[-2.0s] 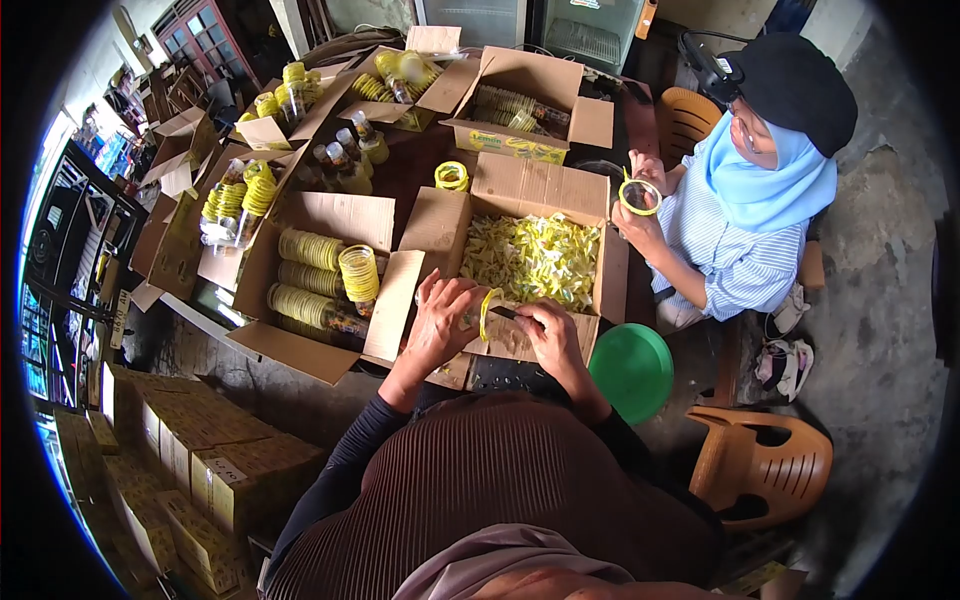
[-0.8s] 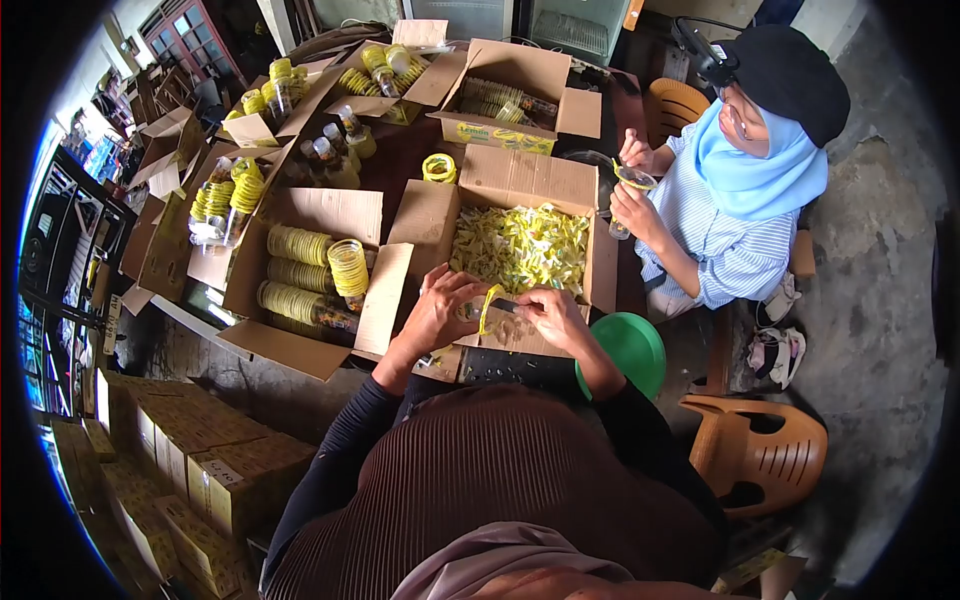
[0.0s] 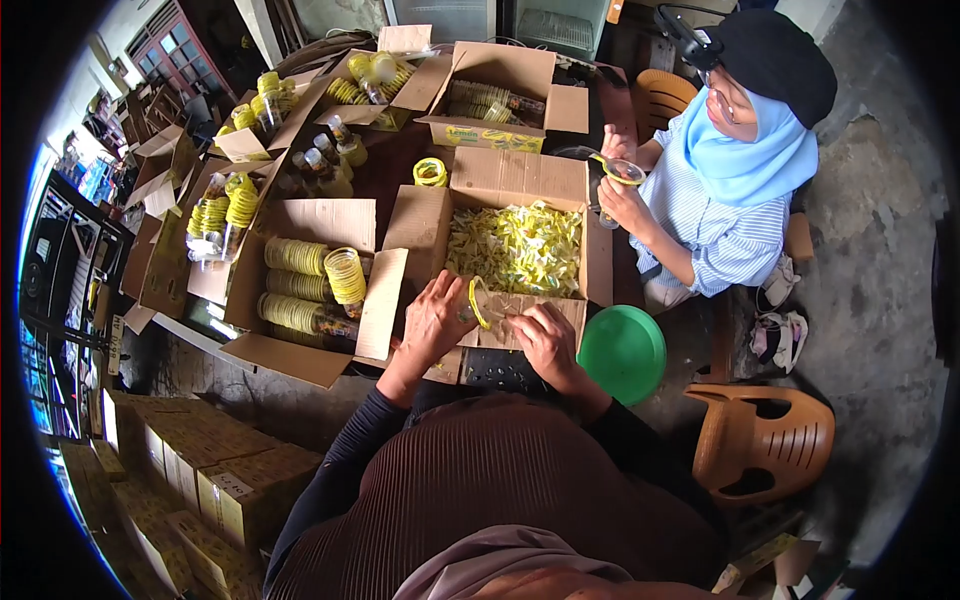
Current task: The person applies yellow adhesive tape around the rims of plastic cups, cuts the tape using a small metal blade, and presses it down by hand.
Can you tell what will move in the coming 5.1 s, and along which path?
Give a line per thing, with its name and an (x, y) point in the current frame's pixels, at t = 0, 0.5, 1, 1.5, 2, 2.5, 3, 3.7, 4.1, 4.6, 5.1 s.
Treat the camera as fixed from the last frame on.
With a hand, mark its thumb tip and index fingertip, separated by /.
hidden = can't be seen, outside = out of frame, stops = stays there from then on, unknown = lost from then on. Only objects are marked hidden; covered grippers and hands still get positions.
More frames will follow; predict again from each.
clear plastic cup with yellow rim: (465, 307) (462, 296) (461, 273) (458, 265) (458, 254) (460, 256) (458, 260) (450, 268) (443, 270) (454, 262) (455, 272)
small metal blade: (501, 316) (497, 307) (489, 286) (483, 279) (487, 261) (498, 252) (489, 264) (486, 267) (482, 270) (495, 278) (484, 280)
left hand: (471, 313)/(467, 277) (473, 306)/(459, 274) (467, 284)/(462, 246) (465, 274)/(457, 241) (466, 272)/(465, 241) (465, 276)/(473, 247) (463, 281)/(469, 251) (456, 280)/(467, 264) (447, 272)/(464, 271) (455, 272)/(462, 243) (468, 289)/(465, 258)
right hand: (517, 325)/(513, 317) (512, 317)/(508, 307) (501, 296)/(499, 286) (490, 287)/(489, 275) (492, 271)/(491, 261) (497, 259)/(504, 255) (498, 271)/(497, 265) (497, 283)/(491, 267) (487, 272)/(487, 266) (501, 278)/(503, 271) (494, 288)/(494, 284)

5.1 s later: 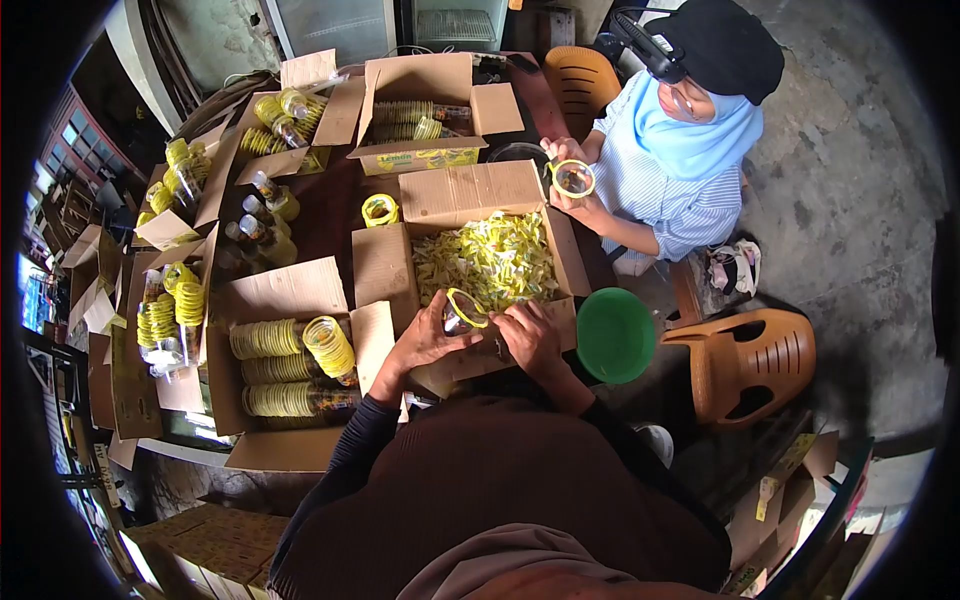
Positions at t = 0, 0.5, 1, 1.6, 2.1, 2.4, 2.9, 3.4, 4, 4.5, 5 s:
left hand: (477, 330)/(462, 298) (474, 332)/(471, 315) (467, 337)/(464, 299) (450, 335)/(459, 309) (452, 336)/(464, 315) (454, 338)/(462, 310) (466, 335)/(465, 317) (462, 332)/(463, 323) (468, 348)/(475, 336) (460, 342)/(465, 332) (460, 343)/(465, 332)
right hand: (500, 320)/(499, 317) (502, 319)/(497, 312) (502, 310)/(506, 299) (503, 318)/(506, 311) (494, 334)/(496, 332) stops

